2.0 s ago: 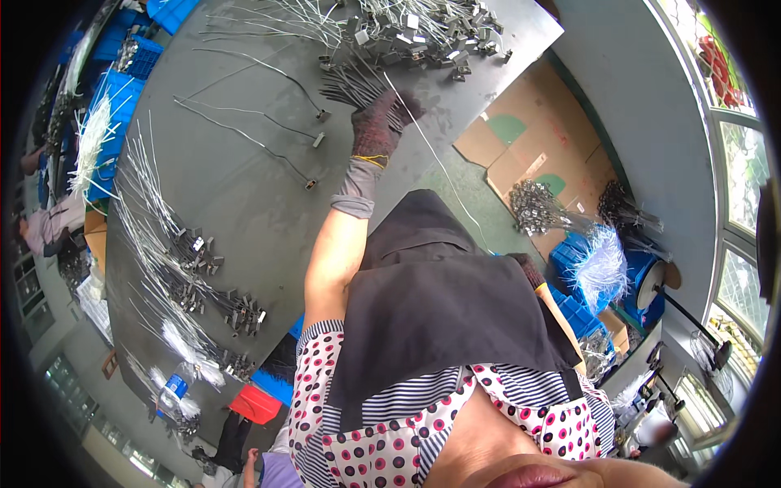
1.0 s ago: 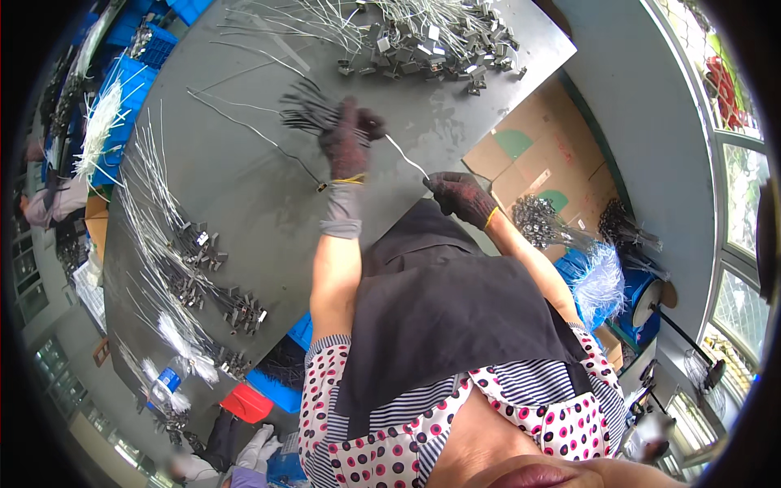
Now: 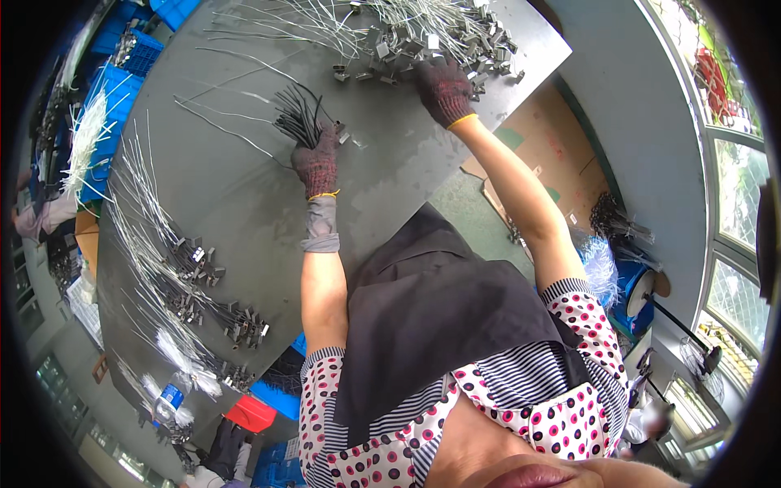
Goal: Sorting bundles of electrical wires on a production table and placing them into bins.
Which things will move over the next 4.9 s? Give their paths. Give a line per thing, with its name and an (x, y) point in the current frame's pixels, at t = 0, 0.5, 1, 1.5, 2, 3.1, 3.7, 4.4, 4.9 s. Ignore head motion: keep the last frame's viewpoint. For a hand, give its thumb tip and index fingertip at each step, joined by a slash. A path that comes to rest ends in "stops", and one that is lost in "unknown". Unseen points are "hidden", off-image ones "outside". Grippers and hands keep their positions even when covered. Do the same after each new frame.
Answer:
bundle of black sleeves: (300, 122) (360, 130) (428, 115) (380, 108) (357, 116) (337, 92) (218, 99) (221, 165) (365, 126)
metal wire with bracket: hidden (432, 58) (474, 168) (464, 186) (437, 166) (385, 92) (387, 158) (298, 75) (298, 75)
left hand: (332, 124)/(329, 135) (390, 142)/(393, 140) (442, 130)/(454, 131) (413, 111)/(414, 108) (392, 119)/(397, 117) (385, 103)/(383, 101) (253, 82)/(256, 82) (250, 144)/(252, 146) (394, 139)/(398, 138)
right hand: (422, 78)/(416, 60) (438, 99)/(442, 85) (496, 245)/(491, 246) (507, 283)/(506, 284) (492, 233)/(492, 237) (422, 144)/(418, 139) (482, 212)/(476, 207) (429, 89)/(434, 80) (452, 141)/(451, 128)

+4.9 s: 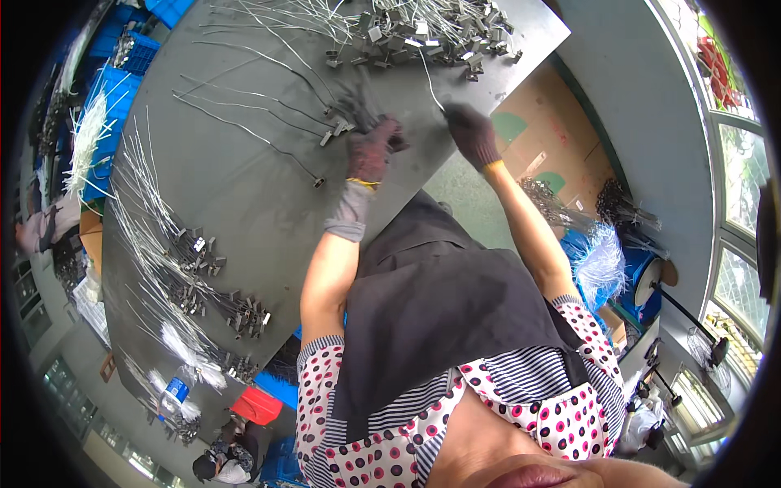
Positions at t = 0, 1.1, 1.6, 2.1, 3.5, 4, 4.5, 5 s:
bundle of black sleeves: (359, 110) (326, 121) (352, 98) (312, 98) (359, 104) (349, 128) (356, 152) (318, 182)
metal wire with bracket: (425, 63) (414, 149) (387, 126) (277, 71) hidden hidden hidden hidden
metal wire with bracket: hidden hidden hidden hidden (447, 175) (421, 157) (371, 143) (285, 160)
left hand: (389, 121)/(393, 120) (371, 114)/(375, 104) (387, 111)/(393, 114) (347, 100)/(351, 109) (391, 100)/(395, 98) (377, 126)/(380, 122) (389, 145)/(394, 144) (350, 172)/(353, 171)
right hand: (449, 121)/(447, 108) (481, 212)/(486, 219) (427, 146)/(420, 147) (353, 73)/(363, 68) (520, 250)/(524, 257) (523, 217)/(527, 225) (446, 181)/(436, 178) (414, 172)/(405, 172)

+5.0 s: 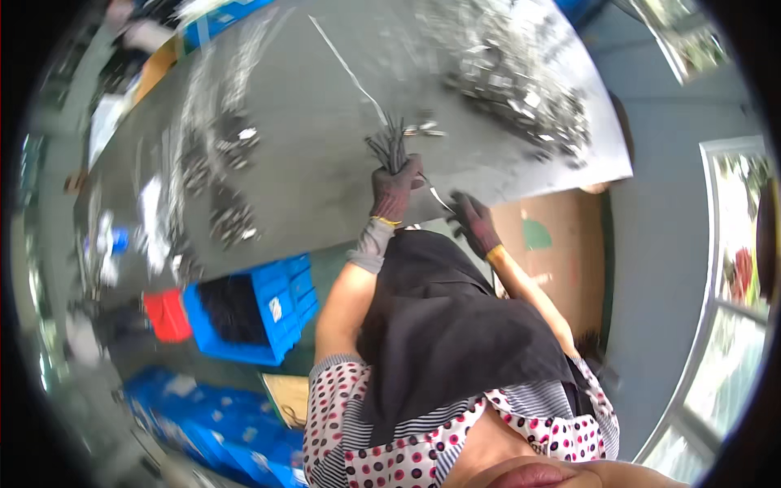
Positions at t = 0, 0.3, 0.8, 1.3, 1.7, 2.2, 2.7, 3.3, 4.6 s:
bundle of black sleeves: (390, 149) (423, 109) (400, 104) (422, 115) (469, 142) (440, 125) (409, 115) (414, 120) (406, 108)
metal wire with bracket: (381, 116) (427, 59) (407, 55) hidden hidden hidden hidden hidden hidden
metal wire with bracket: hidden hidden hidden (492, 95) (485, 180) (470, 229) (466, 216) (459, 194) hidden
left hand: (420, 159)/(420, 163) (448, 123)/(453, 130) (404, 114)/(395, 120) (440, 135)/(443, 141) (490, 169)/(492, 169) (467, 136)/(470, 140) (437, 123)/(442, 124) (424, 153)/(433, 136) (428, 138)/(419, 128)
right hand: (464, 196)/(453, 195) (463, 114)/(451, 126) (489, 98)/(487, 84) (521, 146)/(523, 140) (490, 273)/(490, 270) (476, 348)/(476, 352) (492, 318)/(493, 322) (492, 270)/(494, 278) (469, 125)/(493, 119)

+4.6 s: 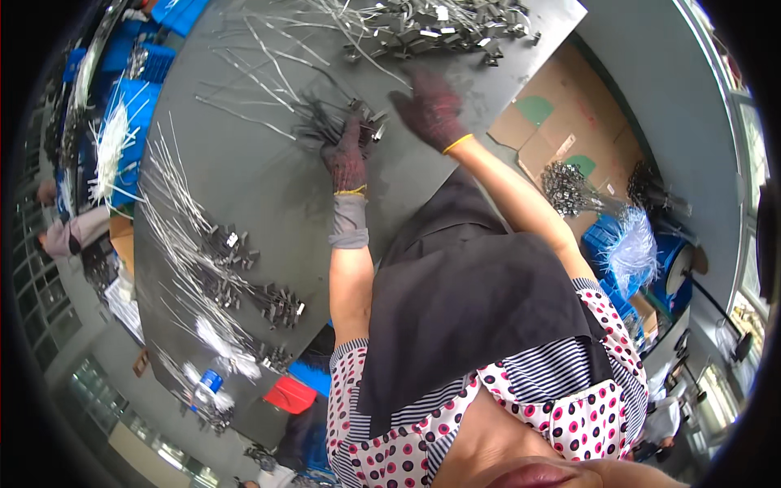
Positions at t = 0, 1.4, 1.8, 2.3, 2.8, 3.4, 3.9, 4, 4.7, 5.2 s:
bundle of black sleeves: (325, 124) (350, 101) (292, 120) (355, 123) (323, 119) (313, 130) (303, 139) (312, 136) (324, 115) (327, 116)
metal wire with bracket: (354, 46) (426, 131) (439, 155) (408, 138) (346, 117) (324, 78) (324, 71) (330, 70) hidden hidden
metal wire with bracket: hidden hidden hidden hidden hidden hidden hidden hidden (331, 24) (339, 50)
left hand: (367, 131)/(352, 128) (384, 92)/(388, 91) (320, 98)/(330, 98) (385, 117)/(392, 115) (350, 113)/(355, 115) (332, 128)/(338, 136) (332, 129)/(341, 135) (341, 125)/(348, 131) (357, 109)/(365, 113) (358, 115)/(361, 114)
right hand: (391, 93)/(406, 67) (522, 199)/(523, 207) (536, 204)/(539, 214) (497, 174)/(498, 181) (433, 151)/(432, 158) (359, 75)/(371, 67) (390, 108)/(379, 100) (392, 108)/(386, 100) (363, 63)/(373, 62) (388, 92)/(393, 91)

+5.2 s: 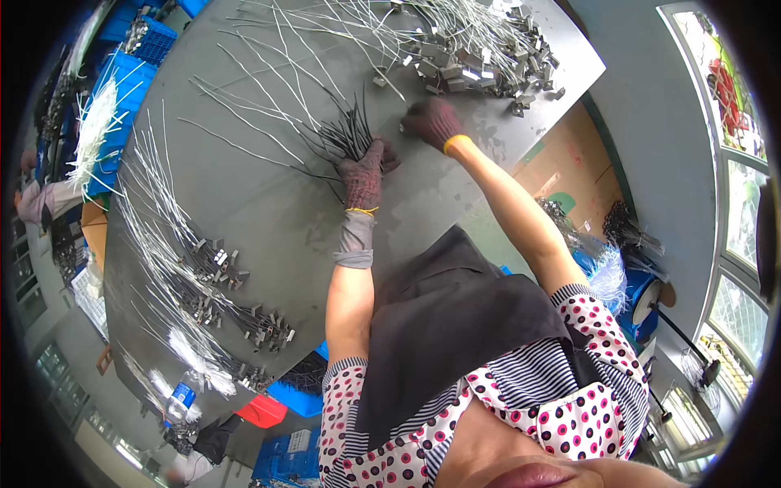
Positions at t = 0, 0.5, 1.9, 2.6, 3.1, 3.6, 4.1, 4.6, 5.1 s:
bundle of black sleeves: (349, 134) (379, 115) (443, 122) (431, 167) (344, 144) (383, 200) (408, 227) (450, 130) (400, 107)
metal wire with bracket: (372, 63) (436, 164) (474, 183) (407, 86) (324, 70) hidden hidden hidden hidden
metal wire with bracket: hidden hidden hidden hidden hidden hidden hidden (494, 168) (478, 192)
left hand: (384, 140)/(385, 139) (401, 126)/(411, 121) (452, 151)/(458, 137) (448, 182)/(448, 171) (373, 142)/(362, 147) (406, 202)/(414, 202) (439, 248)/(441, 246) (478, 151)/(477, 145) (438, 108)/(443, 110)
right hand: (414, 120)/(417, 119) (492, 224)/(486, 224) (506, 247)/(503, 247) (477, 194)/(463, 183) (437, 90)/(451, 66) (452, 94)/(458, 73) (476, 97)/(480, 100) (528, 251)/(524, 249) (518, 278)/(515, 281)

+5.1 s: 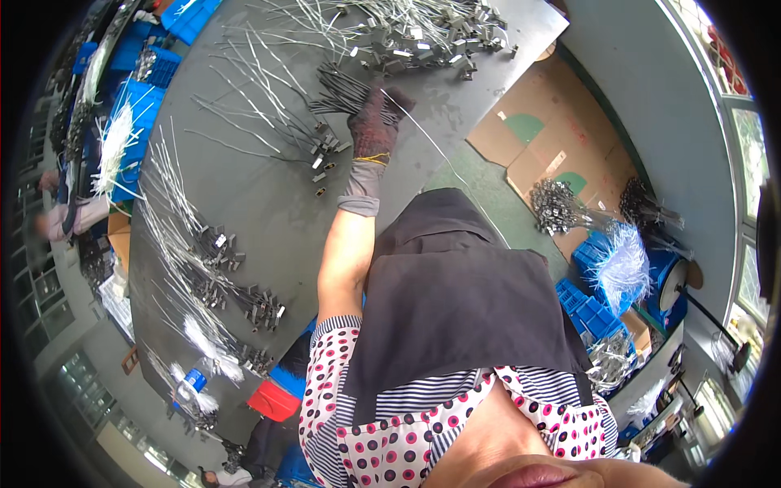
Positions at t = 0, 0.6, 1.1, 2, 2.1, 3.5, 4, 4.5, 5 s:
bundle of black sleeves: (345, 94) (363, 113) (359, 100) (408, 110) (408, 107) (382, 112) (345, 114) (372, 115) (399, 109)
metal wire with bracket: (449, 165) (412, 139) (298, 66) hidden hidden hidden hidden hidden hidden
metal wire with bracket: hidden hidden hidden (434, 105) (442, 127) (335, 55) hidden hidden hidden
metal wire with bracket: hidden hidden hidden hidden hidden hidden hidden (419, 73) (473, 179)
left hand: (378, 88)/(388, 90) (392, 118)/(398, 113) (394, 120)/(391, 117) (424, 122)/(430, 125) (428, 121)/(435, 123) (417, 119)/(415, 110) (358, 118)/(355, 121) (398, 121)/(404, 128) (429, 112)/(434, 112)
right hand: (517, 256)/(515, 260) (471, 182)/(474, 193) (372, 81)/(383, 81) (478, 189)/(476, 180) (483, 203)/(480, 196) (400, 114)/(398, 106) (397, 91)/(381, 69) (457, 129)/(457, 117) (514, 266)/(513, 270)

